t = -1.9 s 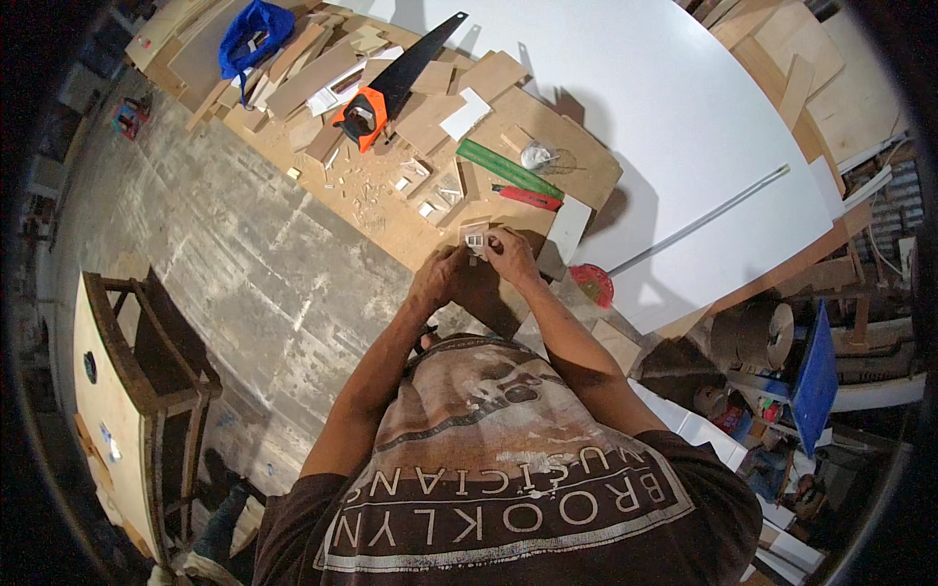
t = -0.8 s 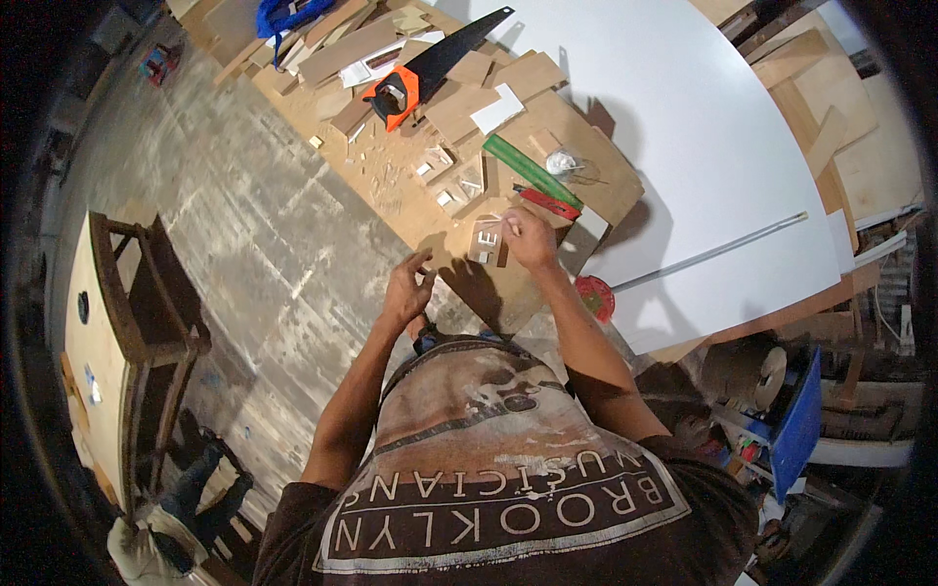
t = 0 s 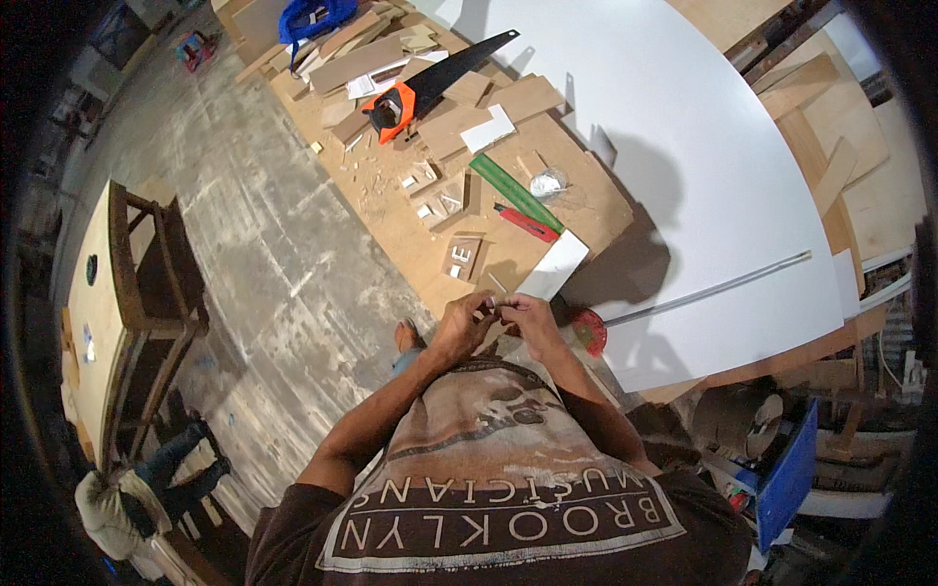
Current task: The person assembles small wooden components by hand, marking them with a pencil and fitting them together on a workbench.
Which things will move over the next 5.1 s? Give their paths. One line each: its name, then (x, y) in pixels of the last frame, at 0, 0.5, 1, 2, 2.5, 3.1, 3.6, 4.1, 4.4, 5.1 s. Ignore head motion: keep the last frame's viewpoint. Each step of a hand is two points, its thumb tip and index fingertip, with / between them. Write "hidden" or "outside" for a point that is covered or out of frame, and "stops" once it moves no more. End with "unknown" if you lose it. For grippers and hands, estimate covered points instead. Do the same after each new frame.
tiny white wooden strip: (491, 305) (464, 299) (465, 263) (506, 243) (492, 248) (491, 252) stops
thin wooden glue stick: (564, 190) (567, 197) (565, 187) (530, 251) (514, 262) (515, 264) (507, 269) (511, 263) (516, 256) (536, 236)
left hand: (495, 316)/(493, 298) (478, 303)/(472, 282) (472, 279)/(465, 258) (492, 266)/(507, 227) (483, 269)/(496, 228) (483, 272)/(494, 234) (483, 271)/(498, 235) (476, 265)/(491, 234) (477, 266)/(497, 235) (478, 275)/(494, 244)
right hand: (500, 309)/(497, 308) (565, 210)/(574, 200) (570, 186)/(569, 185) (543, 262)/(541, 250) (531, 275)/(527, 264) (533, 271)/(523, 273) (524, 281)/(519, 272) (528, 278)/(525, 269) (529, 269)/(526, 259) (553, 258)/(549, 249)

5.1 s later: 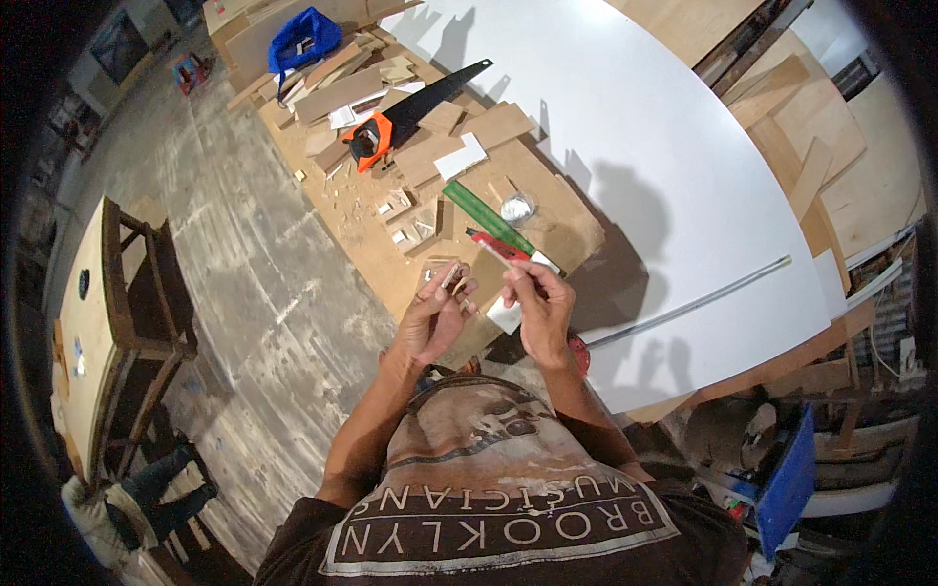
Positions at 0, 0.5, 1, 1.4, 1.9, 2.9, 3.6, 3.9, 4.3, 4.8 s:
tiny white wooden strip: (450, 274) (422, 297) (428, 296) (449, 305) hidden hidden hidden hidden hidden hidden
thin wooden glue stick: (495, 253) (517, 206) (526, 208) stops
left hand: (440, 293)/(457, 264) (433, 316)/(419, 296) (432, 314)/(420, 291) (450, 321)/(441, 303) (433, 318)/(416, 288) (430, 322)/(418, 290) (424, 300)/(426, 269) (426, 295)/(431, 269) stops
right hand: (514, 275)/(510, 266) (522, 207)/(524, 209) (436, 300)/(437, 295) (456, 311)/(456, 307) (446, 267)/(452, 267) (448, 269)/(453, 268) (452, 276)/(452, 268) stops

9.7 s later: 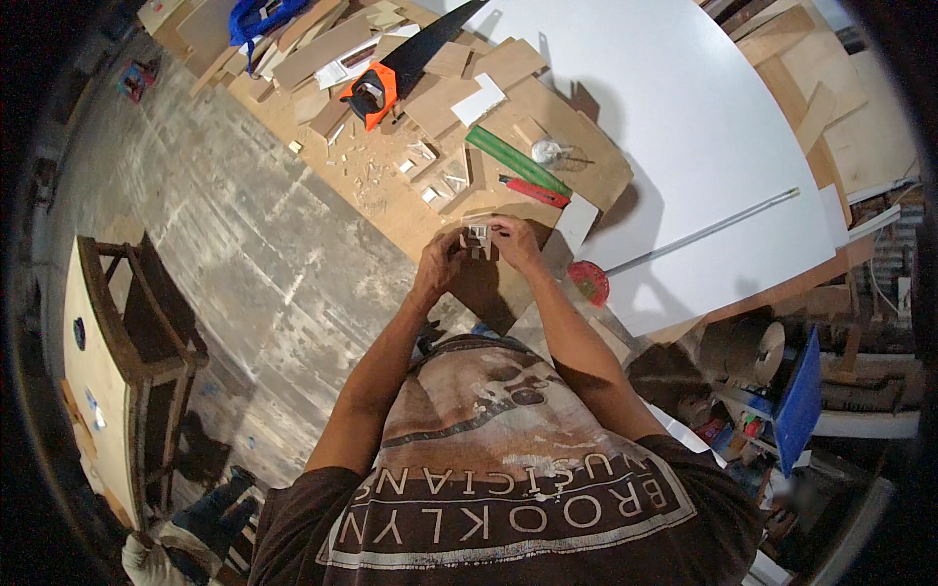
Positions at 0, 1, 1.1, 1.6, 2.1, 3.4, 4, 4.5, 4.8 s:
left hand: (464, 254)/(466, 233) (469, 238)/(471, 229) (470, 237)/(472, 230) (470, 239)/(473, 227) (475, 237)/(474, 233) (474, 235)/(475, 229) (474, 235)/(475, 229) (471, 234)/(473, 231) (462, 238)/(465, 227)

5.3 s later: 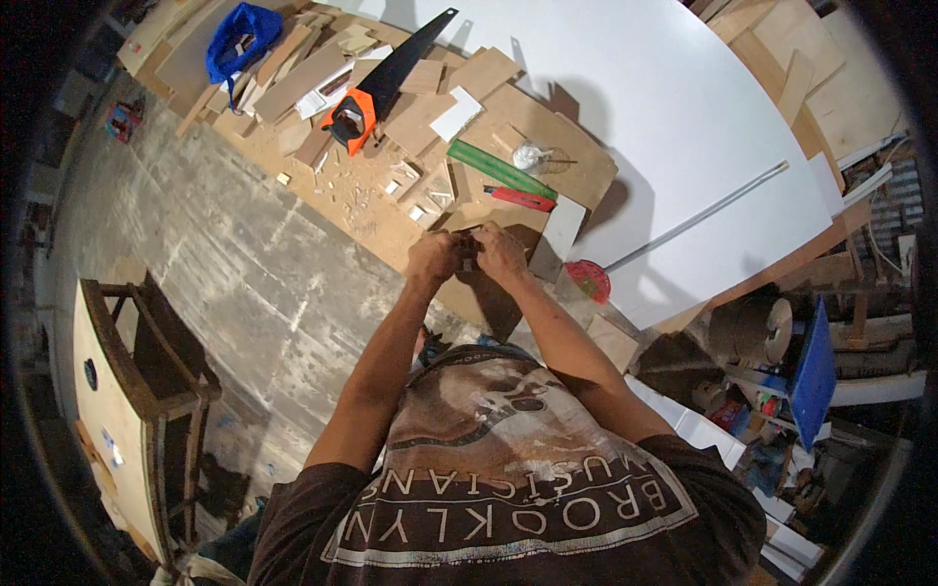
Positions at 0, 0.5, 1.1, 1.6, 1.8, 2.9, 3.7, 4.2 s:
small wooden panel with white window frame: (466, 251) (469, 251) (469, 248) (469, 248) (469, 247) (472, 238) (468, 203) (467, 225)
left hand: (462, 247)/(464, 242) (460, 248)/(460, 245) (441, 272)/(443, 257) (445, 283)/(440, 266) (450, 280)/(447, 264) (446, 266)/(447, 256) (375, 238)/(377, 236) (384, 215)/(385, 210)
right hand: (482, 251)/(475, 235) (483, 251)/(478, 236) (491, 266)/(487, 262) (498, 255)/(500, 231) (495, 243)/(491, 216) (495, 224)/(492, 205) (458, 201)/(457, 195) (458, 204)/(460, 199)

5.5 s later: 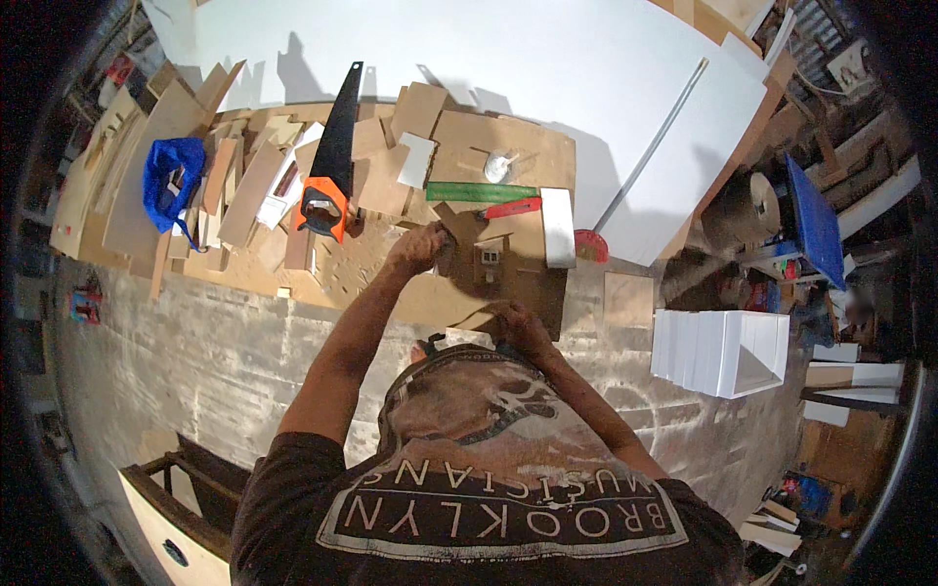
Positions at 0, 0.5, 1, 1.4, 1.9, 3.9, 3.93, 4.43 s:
small rectangular plywood roof piece: (456, 224) (456, 224) (456, 224) (456, 224) (447, 219) (466, 206) (467, 206) (444, 208)
left hand: (435, 246)/(443, 228) (434, 251)/(438, 242) (482, 307)/(484, 294) (441, 292)/(430, 282) (448, 281)/(418, 271) (442, 249)/(445, 234) stops
right hand: (502, 319)/(495, 310) (511, 321)/(508, 313) (506, 308)/(509, 306) (494, 270)/(493, 264) (456, 234)/(454, 223) (492, 218)/(487, 212) (492, 219)/(488, 213) (472, 228)/(471, 225)

